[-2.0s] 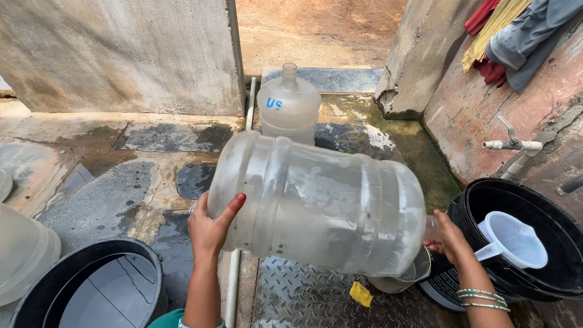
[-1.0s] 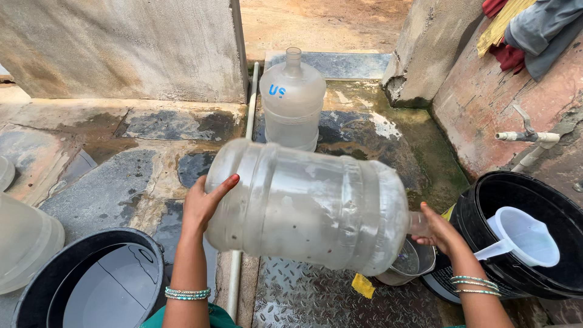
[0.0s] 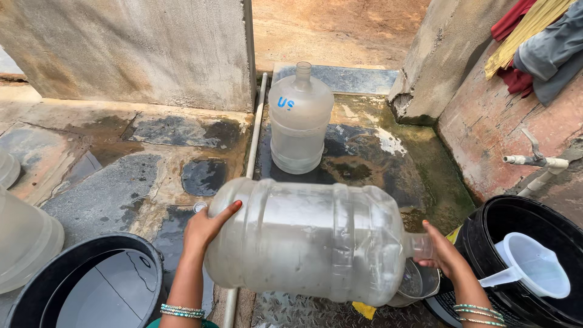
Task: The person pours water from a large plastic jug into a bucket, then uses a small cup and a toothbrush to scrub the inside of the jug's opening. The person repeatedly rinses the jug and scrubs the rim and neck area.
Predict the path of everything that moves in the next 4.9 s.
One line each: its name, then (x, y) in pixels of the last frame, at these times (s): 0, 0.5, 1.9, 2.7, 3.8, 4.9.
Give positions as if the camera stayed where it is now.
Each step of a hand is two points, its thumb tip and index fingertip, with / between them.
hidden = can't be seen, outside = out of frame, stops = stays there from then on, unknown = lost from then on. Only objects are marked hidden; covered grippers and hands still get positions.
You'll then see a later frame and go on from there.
large clear plastic water jug (unmarked): (307, 241) (340, 188) (307, 243) (319, 201) (308, 258) (306, 245)
left hand: (238, 204)/(216, 211) (153, 218)/(176, 187) (241, 208)/(217, 212) (224, 212)/(206, 193) (242, 219)/(217, 229) (236, 215)/(218, 213)
right hand: (428, 226)/(423, 236) (523, 224)/(502, 202) (418, 234)/(410, 248) (463, 211)/(441, 211) (416, 237)/(411, 258) (423, 227)/(414, 242)

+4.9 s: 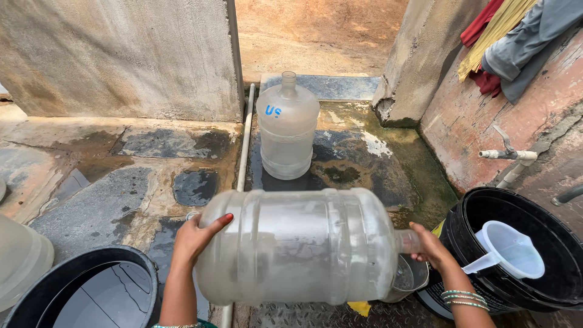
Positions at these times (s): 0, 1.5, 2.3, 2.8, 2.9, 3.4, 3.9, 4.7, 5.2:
large clear plastic water jug (unmarked): (299, 247) (303, 227) (309, 262) (394, 167) (402, 196) (441, 203) (387, 125) (406, 144) (437, 132)
left hand: (229, 220)/(211, 220) (239, 207)/(222, 213) (240, 222)/(217, 228) (358, 285)/(310, 141) (386, 308)/(355, 160) (504, 219)/(499, 55) (378, 254)/(343, 210) (409, 233)/(387, 216) (406, 232)/(390, 217)
right hand: (411, 224)/(404, 239) (414, 212)/(405, 225) (415, 234)/(410, 247) (410, 208)/(393, 198) (394, 211)/(377, 200) (389, 220)/(374, 208) (385, 227)/(372, 216) unknown

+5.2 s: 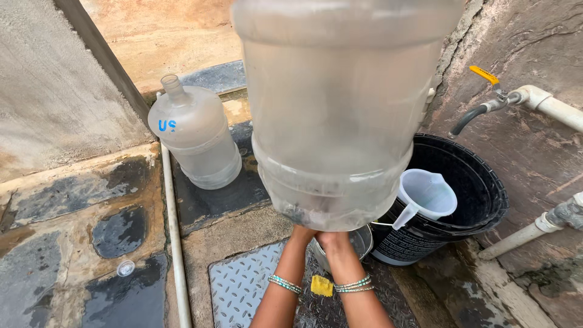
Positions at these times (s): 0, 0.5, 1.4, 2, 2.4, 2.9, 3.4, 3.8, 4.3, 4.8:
large clear plastic water jug (unmarked): (335, 105) (348, 95) (305, 112) (332, 79) (352, 106) (370, 117) (239, 123) (209, 222) (259, 256) (256, 244)
white plastic mug with spout: (426, 194) (426, 194) (426, 194) (426, 194) (426, 194) (426, 194) (426, 194) (426, 194) (423, 192) (416, 203)
left hand: (334, 212)/(318, 201) (343, 210)/(332, 200) (339, 210)/(330, 201) (344, 200)/(333, 189) (345, 205)/(332, 197) (345, 207)/(333, 199) (348, 197)/(336, 187) (212, 165)/(235, 148) (238, 204)/(283, 200) (259, 245)/(229, 216)

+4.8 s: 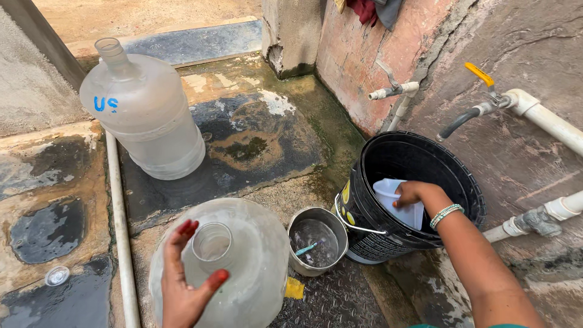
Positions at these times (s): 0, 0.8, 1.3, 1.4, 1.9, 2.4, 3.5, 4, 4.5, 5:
large clear plastic water jug (unmarked): (221, 269) (221, 269) (213, 294) (216, 294) (222, 291) (219, 293) (213, 294) (218, 303) (219, 286) (229, 279)
white plastic mug with spout: (398, 202) (395, 197) (371, 197) (321, 230) (104, 321) (91, 312) outside hidden (350, 214) hidden
left hand: (225, 271)/(187, 232) (241, 253)/(205, 229) (227, 263)/(219, 225) (230, 253)/(213, 220) (240, 254)/(208, 209) (218, 255)/(194, 227) (270, 296)/(243, 259) (204, 279)/(178, 255) (171, 273)/(155, 251) (172, 270)/(169, 256)
right hand: (395, 206)/(397, 201) (389, 202)/(394, 199) (378, 196)/(394, 178) (349, 208)/(361, 194) (265, 214)/(278, 202) (277, 189)/(281, 187) (273, 195)/(279, 196) (263, 201)/(267, 197) (361, 170)/(377, 171) (199, 240)/(235, 199)

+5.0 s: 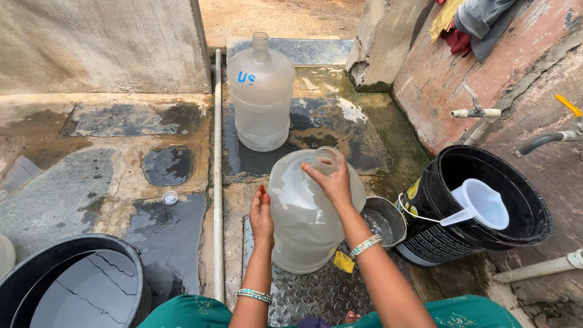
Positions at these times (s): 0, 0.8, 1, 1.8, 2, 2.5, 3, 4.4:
large clear plastic water jug (unmarked): (312, 211) (321, 151) (332, 158) (269, 210) (281, 139) (288, 201) (296, 131) (285, 210)
left hand: (266, 198)/(261, 191) (219, 224)/(229, 198) (236, 213)/(242, 205) (198, 166)/(182, 178) (137, 156)/(149, 134) (216, 172)/(197, 176) (159, 179)/(147, 140) (219, 174)/(195, 179)
right hand: (307, 170)/(332, 150) (448, 85)/(448, 22) (443, 36)/(449, 8) (378, 188)/(370, 204) (421, 160)/(408, 154) (388, 187)/(380, 201) (435, 166)/(426, 155) (386, 201)/(379, 212)

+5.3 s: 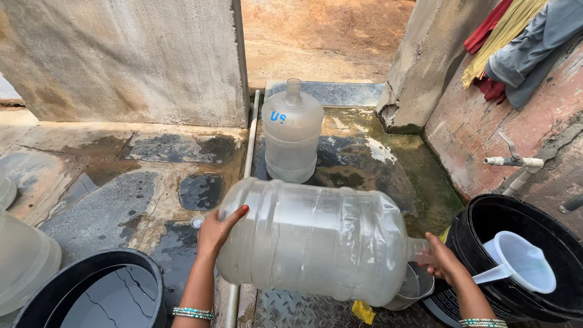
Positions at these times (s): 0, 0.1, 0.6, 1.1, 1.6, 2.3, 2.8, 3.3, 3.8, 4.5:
large clear plastic water jug (unmarked): (312, 241) (313, 265) (310, 176) (307, 268) (341, 189) (305, 171) (468, 196) (482, 138) (471, 132) (532, 161)
left hand: (246, 212)/(228, 215) (251, 220)/(228, 230) (188, 222)/(173, 176) (246, 222)/(221, 235) (253, 245)/(209, 176) (234, 167)/(199, 113) (507, 279)/(538, 138) (360, 237)/(341, 180) (432, 238)/(429, 224) (431, 248)/(425, 234)
right hand: (429, 236)/(420, 256) (420, 243)/(415, 267) (473, 202)/(459, 194) (414, 242)/(408, 254) (472, 210)/(455, 200) (435, 229)/(417, 223) (403, 223)/(390, 211) (407, 221)/(398, 208) (417, 233)/(408, 221) (426, 230)/(417, 217)

